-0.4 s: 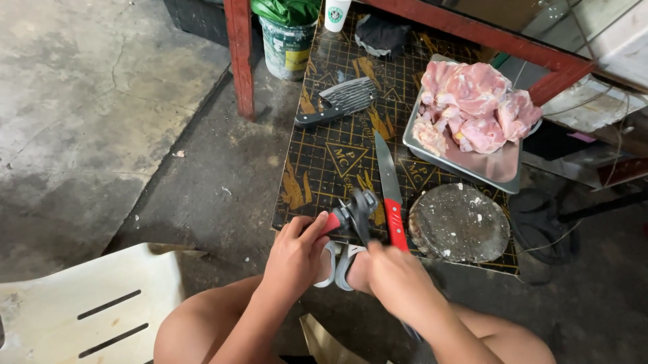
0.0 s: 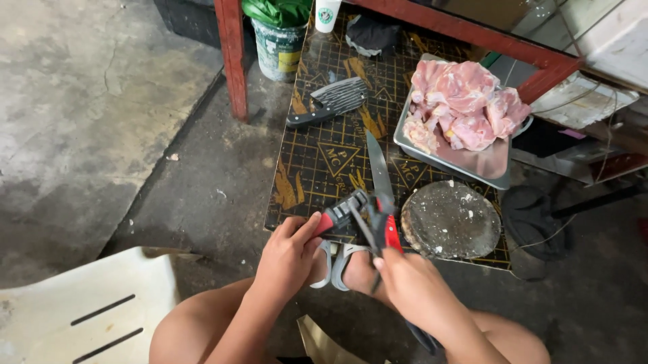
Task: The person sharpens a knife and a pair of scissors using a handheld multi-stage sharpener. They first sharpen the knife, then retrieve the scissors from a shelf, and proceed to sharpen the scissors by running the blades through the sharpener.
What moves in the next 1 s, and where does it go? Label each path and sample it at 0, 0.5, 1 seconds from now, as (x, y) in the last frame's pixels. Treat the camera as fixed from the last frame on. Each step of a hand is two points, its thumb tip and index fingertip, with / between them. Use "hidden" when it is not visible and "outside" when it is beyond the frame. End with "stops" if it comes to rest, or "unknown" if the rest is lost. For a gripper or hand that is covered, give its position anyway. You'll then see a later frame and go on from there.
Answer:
black-handled scissors: (381, 253) (347, 216) (388, 261)
right hand: (378, 264)/(392, 274) (346, 230)/(357, 238) (387, 282)/(401, 294)

